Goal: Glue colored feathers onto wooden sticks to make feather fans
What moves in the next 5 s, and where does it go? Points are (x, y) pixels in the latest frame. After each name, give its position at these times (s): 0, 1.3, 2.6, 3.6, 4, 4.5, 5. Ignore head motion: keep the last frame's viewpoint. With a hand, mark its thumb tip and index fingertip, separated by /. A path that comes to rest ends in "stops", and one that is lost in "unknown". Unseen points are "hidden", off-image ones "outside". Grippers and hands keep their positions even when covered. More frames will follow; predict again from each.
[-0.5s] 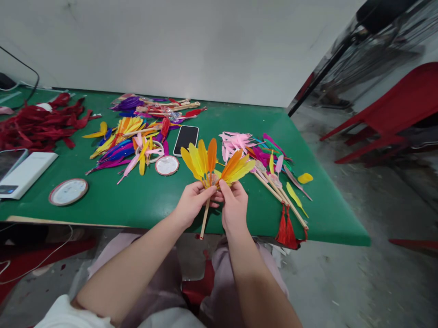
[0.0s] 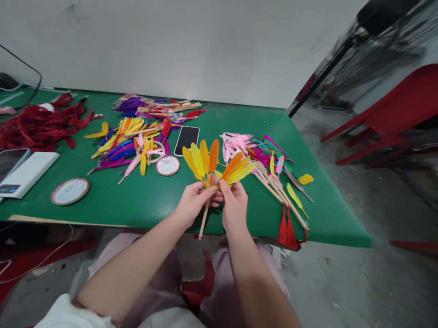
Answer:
yellow and orange feather fan on a wooden stick: (214, 177) (221, 177) (203, 186) (200, 190) (203, 191) stops
left hand: (219, 187)/(219, 186) (197, 169)/(201, 178) (164, 158)/(162, 151) (188, 182)/(184, 179) (190, 184)/(187, 180) (191, 185)/(188, 185) (191, 185)/(188, 184)
right hand: (221, 180)/(222, 178) (219, 179)/(217, 177) (206, 195)/(205, 173) (209, 194)/(207, 189) (213, 194)/(212, 186) (215, 194)/(212, 190) (215, 194)/(211, 191)

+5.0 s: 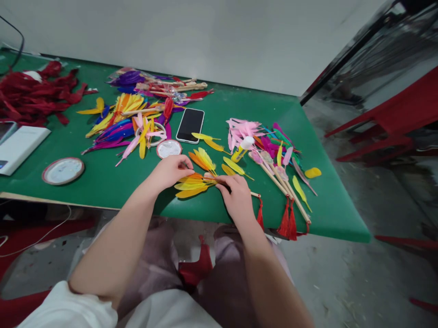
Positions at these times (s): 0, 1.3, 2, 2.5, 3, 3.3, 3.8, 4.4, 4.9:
left hand: (194, 172)/(191, 171) (194, 170)/(192, 168) (190, 162)/(188, 162) (190, 169)/(186, 159) (189, 177)/(188, 156) (189, 178)/(190, 155) (190, 179)/(191, 156) stops

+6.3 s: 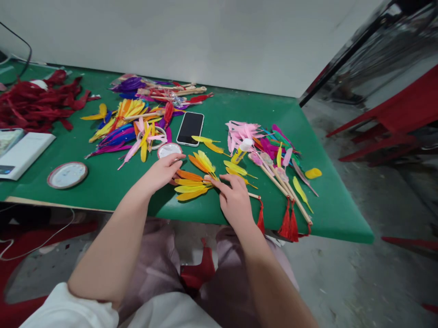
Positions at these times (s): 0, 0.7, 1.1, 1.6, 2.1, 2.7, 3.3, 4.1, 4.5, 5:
left hand: (181, 163)/(186, 158) (189, 168)/(189, 158) (193, 174)/(190, 159) (188, 158)/(187, 149) (195, 158)/(194, 147) stops

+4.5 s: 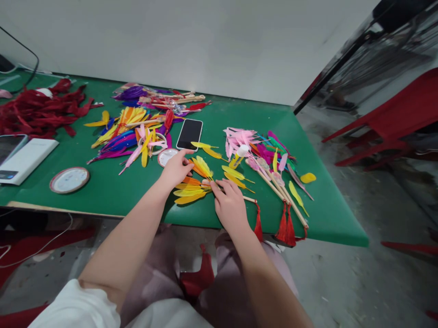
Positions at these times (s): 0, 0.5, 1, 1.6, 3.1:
yellow and orange feather fan on a wooden stick: (205, 185) (205, 185) (206, 185) (209, 178) (226, 172)
left hand: (193, 165)/(195, 153) (193, 165)/(194, 153) (194, 163)/(192, 154) (187, 159)/(186, 158) (229, 185)/(228, 180)
right hand: (218, 193)/(211, 182) (217, 191)/(210, 182) (219, 192)/(212, 179) (226, 192)/(224, 192) (231, 179)/(233, 176)

